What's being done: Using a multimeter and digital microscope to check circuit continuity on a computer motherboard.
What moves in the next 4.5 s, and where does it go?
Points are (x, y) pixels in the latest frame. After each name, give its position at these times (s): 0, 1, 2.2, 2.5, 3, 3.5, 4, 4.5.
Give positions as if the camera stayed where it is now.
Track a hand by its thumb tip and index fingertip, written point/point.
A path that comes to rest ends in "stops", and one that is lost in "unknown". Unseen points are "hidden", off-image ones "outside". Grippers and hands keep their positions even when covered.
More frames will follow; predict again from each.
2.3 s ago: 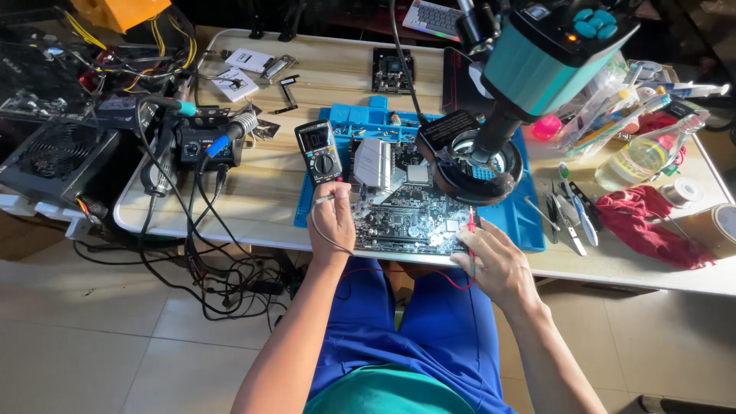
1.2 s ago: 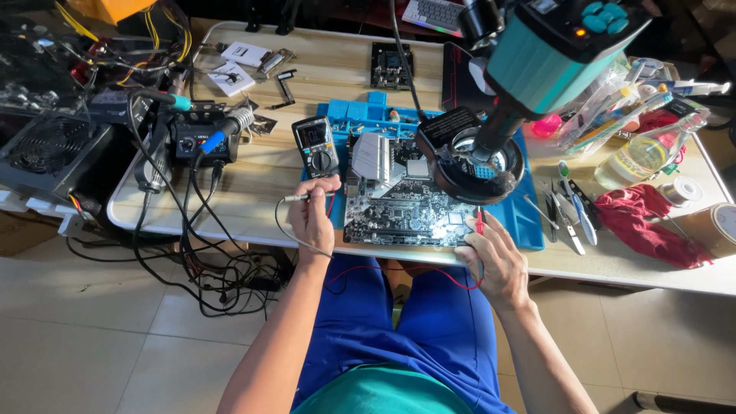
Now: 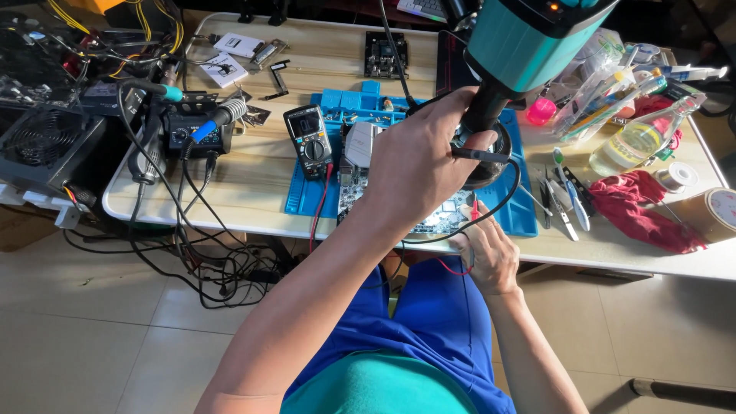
left hand: (487, 136)/(480, 93) (483, 134)/(480, 98) (484, 136)/(478, 100) (484, 136)/(480, 101) (479, 140)/(482, 102) (477, 139)/(480, 110) (488, 142)/(473, 110) (481, 143)/(474, 103)

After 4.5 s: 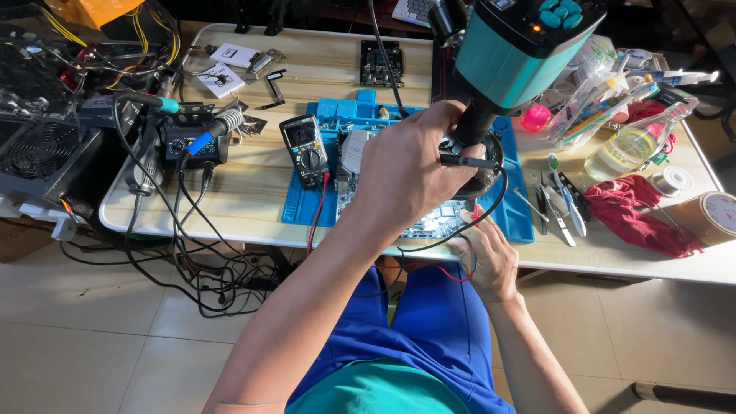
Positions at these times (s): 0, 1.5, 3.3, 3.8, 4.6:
black multimeter probe: (463, 161) (463, 163) hidden (450, 156) (475, 146)
right hand: (454, 237)/(463, 234) (451, 240)/(462, 232) (440, 249)/(456, 240) (448, 246)/(457, 238) (454, 241)/(458, 245)

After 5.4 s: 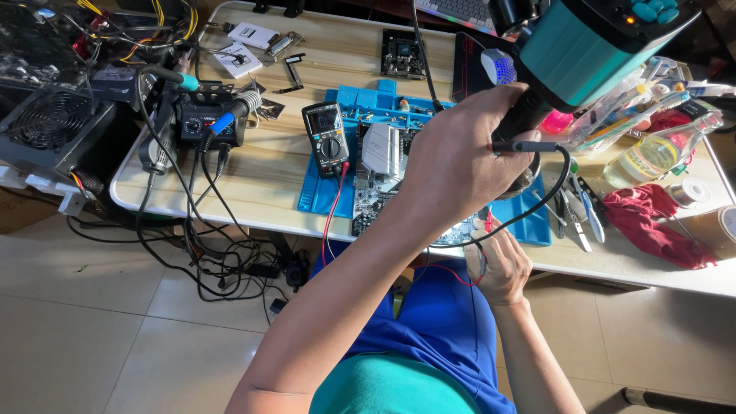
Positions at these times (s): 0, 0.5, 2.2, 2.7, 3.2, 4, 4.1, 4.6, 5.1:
black multimeter probe: (522, 146) (525, 146) (484, 183) hidden hidden (410, 211) (414, 211) (421, 204) (414, 195)
left hand: (528, 133)/(539, 100) (524, 137)/(539, 110) (525, 152)/(496, 96) unknown
right hand: (478, 239)/(476, 234) (477, 239)/(475, 233) (472, 238)/(473, 233) (465, 242)/(474, 236) (465, 241)/(473, 237) (466, 238)/(472, 235) (467, 237)/(472, 235) (477, 239)/(474, 231) (470, 204)/(469, 200)

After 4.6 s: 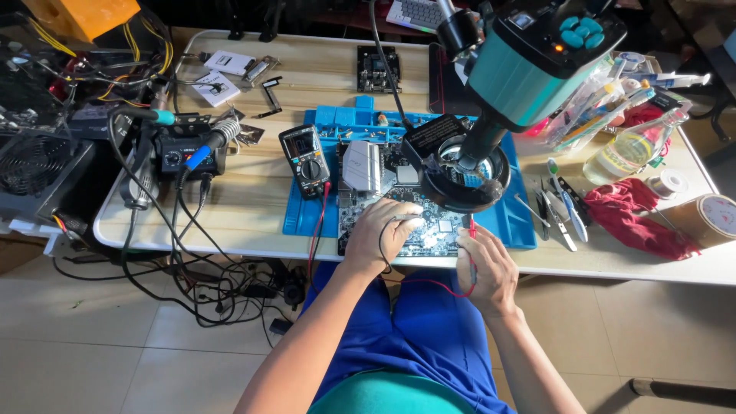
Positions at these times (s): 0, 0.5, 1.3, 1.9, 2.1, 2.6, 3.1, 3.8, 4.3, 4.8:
black multimeter probe: (405, 217) (397, 209) (453, 234) (454, 235) (454, 234) (454, 235) (455, 235) (455, 235) (457, 238) (450, 244)
red multimeter probe: (471, 236) (469, 225) (457, 233) (456, 224) (457, 223) (459, 225) (460, 227) (459, 227) (457, 222) (453, 220)
left hand: (418, 219)/(419, 210) (412, 212)/(413, 203) (445, 236)/(440, 231) (465, 170)/(433, 120) (489, 159)/(452, 101) (496, 166)/(479, 127) (494, 163)/(476, 132) (494, 164)/(478, 131) (445, 216)/(435, 188) (447, 250)/(454, 240)
right hand: (462, 248)/(458, 241) (452, 214)/(451, 210) (436, 228)/(446, 221) (441, 227)/(443, 224) (441, 226)/(444, 226) (440, 225)/(446, 230) (441, 224)/(447, 230) (440, 225)/(446, 229) (444, 226)/(448, 230) (438, 232)/(444, 225)

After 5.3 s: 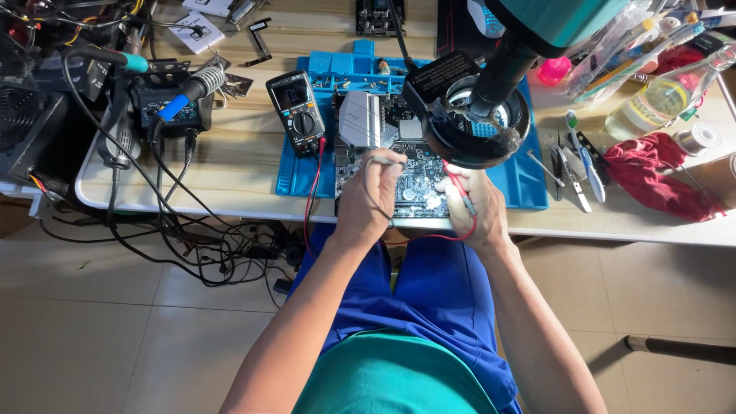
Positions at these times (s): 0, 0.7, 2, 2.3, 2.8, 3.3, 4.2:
black multimeter probe: (388, 161) (416, 192) (438, 213) (440, 211) stops
left hand: (396, 162)/(402, 156) (429, 193)/(426, 187) (432, 203)/(439, 196) stops
right hand: (451, 181)/(449, 168) (454, 184)/(456, 188) (454, 185)/(457, 193) (457, 185)/(455, 189) stops

